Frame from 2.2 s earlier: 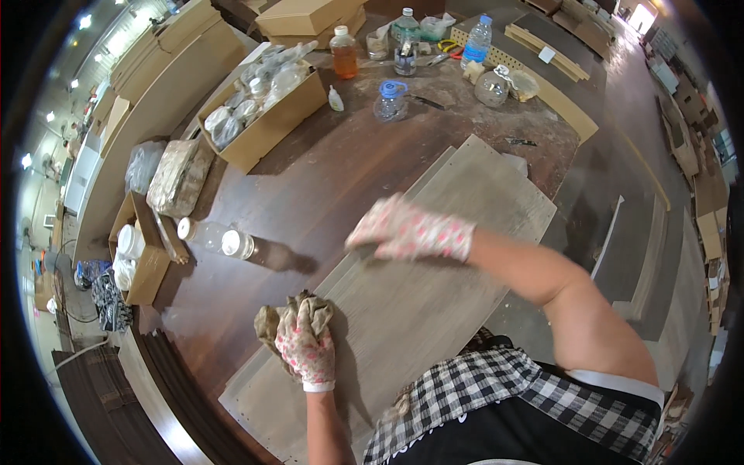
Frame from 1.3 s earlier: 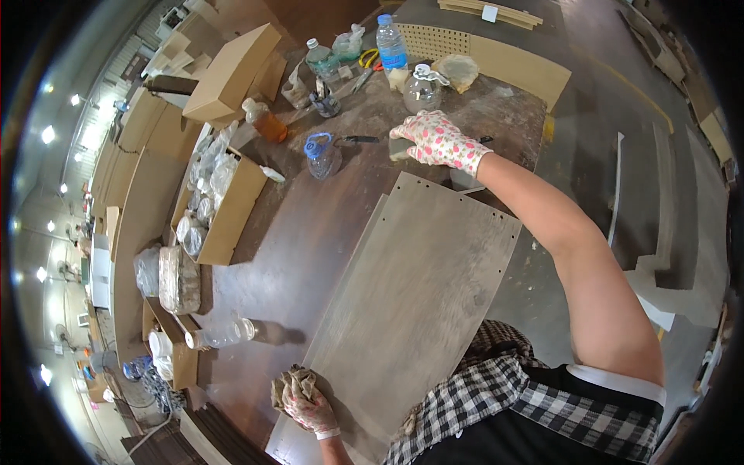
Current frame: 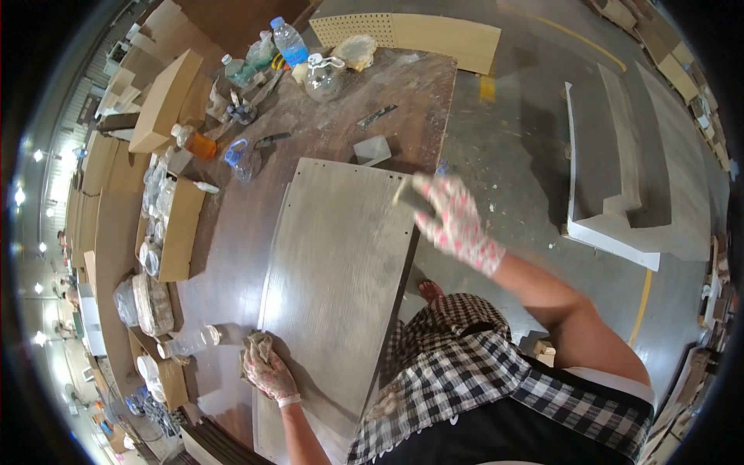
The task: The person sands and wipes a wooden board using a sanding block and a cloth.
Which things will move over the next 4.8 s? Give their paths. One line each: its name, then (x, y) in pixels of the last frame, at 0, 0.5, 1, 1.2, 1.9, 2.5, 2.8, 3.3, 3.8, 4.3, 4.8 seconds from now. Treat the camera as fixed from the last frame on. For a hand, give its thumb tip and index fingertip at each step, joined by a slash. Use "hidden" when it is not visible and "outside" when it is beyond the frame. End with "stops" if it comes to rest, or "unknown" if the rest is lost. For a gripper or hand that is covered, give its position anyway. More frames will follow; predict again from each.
crumpled beige cloth: (257, 351) (260, 360) (255, 420) (257, 419) (257, 418) (255, 417) (253, 415) (252, 426) (341, 352) (392, 221) (346, 422)
yellow-edged sanding block: (414, 196) (392, 272) (379, 307) (347, 444) (335, 463) (364, 409) (343, 423) (416, 221) (319, 194) (309, 199) (333, 122)
left hand: (266, 350)/(260, 341) (272, 362)/(257, 351) (262, 419)/(250, 411) (265, 417)/(251, 409) (266, 412)/(252, 405) (266, 411)/(250, 404) (264, 414)/(249, 405) (260, 426)/(248, 419) (373, 363)/(356, 343) (446, 223)/(442, 200) (375, 406)/(353, 405)
right hand: (418, 225)/(416, 187) (401, 293)/(395, 263) (382, 319)/(379, 296) (363, 444)/(342, 440) (352, 464)/outside (367, 416)/(353, 409) (357, 425)/(336, 417) (425, 230)/(422, 204) (332, 193)/(306, 168) (321, 203)/(302, 186) (342, 121)/(335, 105)

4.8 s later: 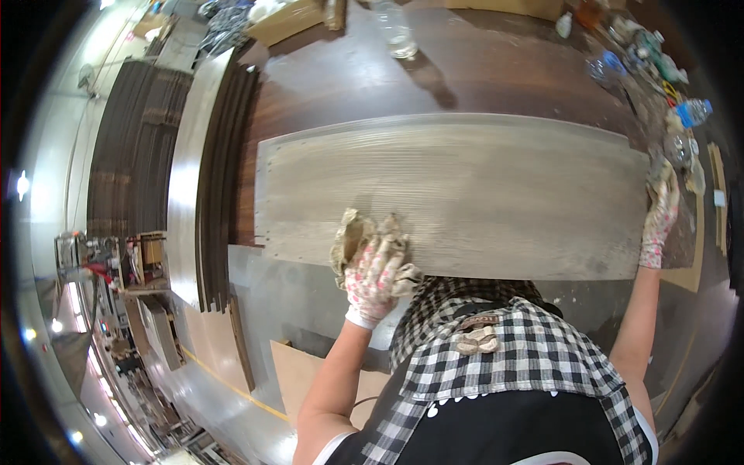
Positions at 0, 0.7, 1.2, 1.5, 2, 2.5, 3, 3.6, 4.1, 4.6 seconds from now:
crumpled beige cloth: (370, 249) (293, 202) (452, 131) (593, 138) (394, 122) (319, 140) (280, 179) (283, 185) (261, 261) (271, 220)
yellow-edged sanding block: (658, 170) (664, 179) (657, 181) (653, 186) (662, 193) (430, 76) (385, 103) (387, 102) (382, 93) (385, 85)
left hand: (406, 275)/(401, 252) (329, 192)/(322, 168) (510, 156)/(511, 125) (627, 176)/(634, 151) (437, 125)/(427, 98) (353, 131)/(338, 108) (300, 179)/(283, 161) (302, 183)/(284, 160) (250, 269)/(244, 254) (282, 222)/(275, 207)
right hand: (664, 182)/(668, 170) (666, 183)/(674, 181) (658, 188)/(669, 188) (655, 192)/(667, 196) (666, 198)/(674, 199) (438, 86)/(456, 58) (389, 106)/(400, 74) (387, 108)/(399, 75) (384, 96)/(396, 65) (384, 86)/(391, 63)

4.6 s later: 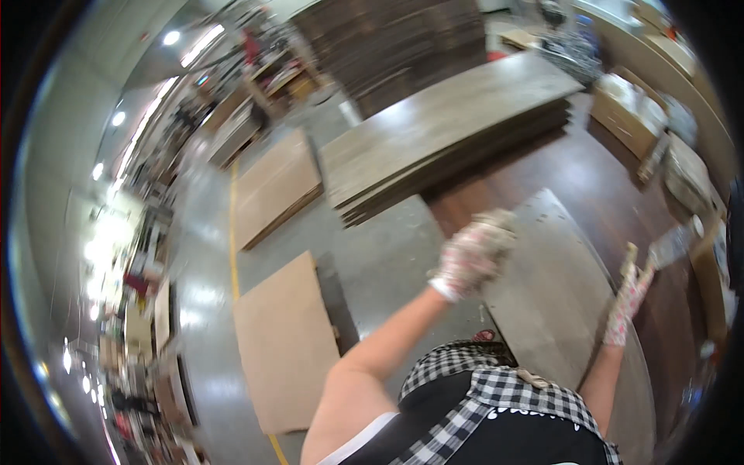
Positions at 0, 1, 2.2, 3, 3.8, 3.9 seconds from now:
crumpled beige cloth: (491, 238) (504, 275) (484, 220) (479, 226) (297, 242) (295, 246)
yellow-edged sanding block: (630, 258) (647, 266) (633, 464) hidden (637, 176) (610, 139)
wide grey wooden board: (558, 314) (558, 314) (620, 398) (622, 341) (469, 188) (457, 181)
left hand: (496, 251)/(506, 237) (521, 297)/(526, 255) (509, 194)/(513, 185) (482, 167)/(487, 160) (293, 203)/(294, 196) (294, 217)/(295, 213)
right hand: (631, 261)/(646, 250) (644, 276)/(656, 259) outside unknown

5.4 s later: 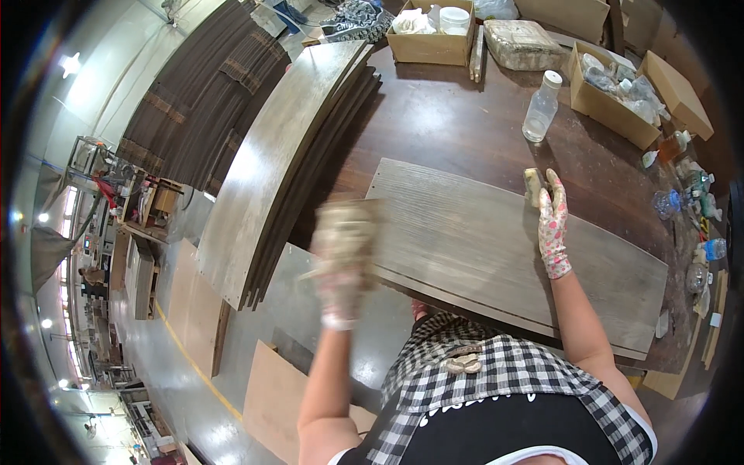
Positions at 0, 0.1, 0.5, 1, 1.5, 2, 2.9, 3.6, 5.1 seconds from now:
crumpled beige cloth: (346, 241) (422, 257) (367, 196) (370, 186) (438, 195) (492, 191) (407, 180) (445, 230) (478, 310)
yellow-edged sanding block: (532, 188) (532, 188) (538, 193) (541, 195) (546, 188) (563, 227) (625, 268) (522, 177) (312, 262)
left hand: (337, 256)/(340, 241) (432, 261)/(442, 236) (385, 186)/(386, 170) (373, 193)/(376, 174) (474, 228)/(486, 195) (520, 222)/(534, 198) (441, 189)/(444, 167) (481, 282)/(500, 258) (481, 350)/(510, 318)
right hand: (541, 191)/(547, 172) (541, 190)/(548, 172) (547, 198)/(556, 178) (548, 200)/(556, 181) (555, 194)/(562, 182) (570, 236)/(578, 220) (631, 278)/(639, 265) (529, 185)/(535, 161) (322, 256)/(320, 238)

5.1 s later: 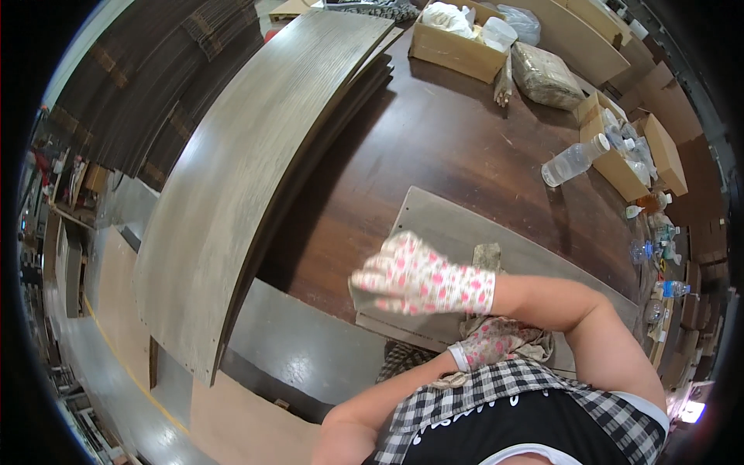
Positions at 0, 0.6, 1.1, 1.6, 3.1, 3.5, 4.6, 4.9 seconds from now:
crumpled beige cloth: (502, 325) (501, 305) (499, 308) (493, 308) (533, 265) (538, 252) (543, 252) (537, 249)
yellow-edged sanding block: (363, 295) (422, 159) (552, 241) (488, 217) (617, 281) (616, 285) (626, 317) (625, 333)
left hand: (509, 359)/(531, 331) (511, 357)/(538, 333) (512, 359)/(539, 332) (503, 362)/(521, 340) (546, 279)/(550, 265) (554, 259)/(554, 250) (553, 254)/(549, 249) (548, 249)/(546, 242)
right hand: (376, 288)/(371, 266) (417, 169)/(421, 150) (547, 247)/(551, 226) (487, 228)/(493, 208) (612, 280)/(617, 277) (615, 285)/(617, 289) (622, 327)/(632, 313) (620, 348)/(629, 333)

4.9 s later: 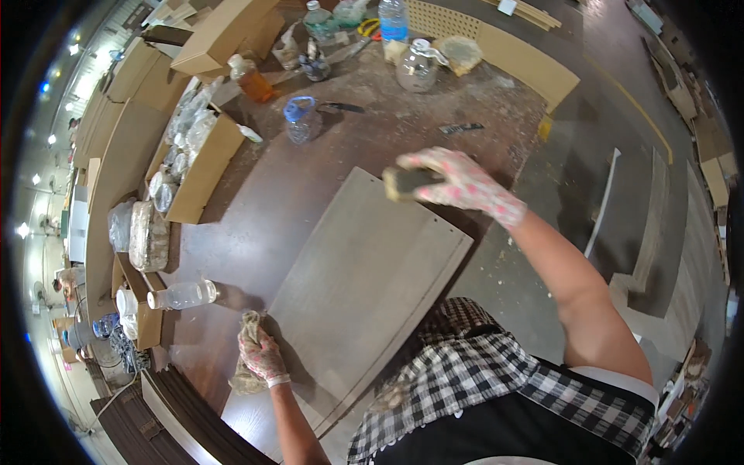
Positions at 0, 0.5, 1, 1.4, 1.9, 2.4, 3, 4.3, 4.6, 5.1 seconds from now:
crumpled beige cloth: (250, 352) (245, 350) (247, 346) (262, 393) (350, 456) (355, 438) (308, 399) (366, 358) (377, 329) (333, 415)
yellow-edged sanding block: (406, 184) (474, 219) (432, 277) (390, 326) (290, 447) (354, 380) (491, 199) (450, 262) (455, 272) (381, 283)
left hand: (257, 327)/(256, 320) (250, 324)/(246, 316) (254, 317)/(251, 309) (263, 397)/(256, 386) (346, 453)/(348, 444) (352, 438)/(353, 430) (299, 400)/(286, 381) (391, 357)/(387, 329) (424, 320)/(424, 293) (356, 412)/(342, 402)
right hand: (427, 199)/(412, 168) (471, 245)/(478, 207) (434, 296)/(438, 261) (391, 337)/(391, 314) (304, 448)/(282, 443) (369, 386)/(345, 377) (489, 211)/(495, 184) (457, 282)/(444, 255) (460, 286)/(457, 258) (386, 300)/(383, 260)

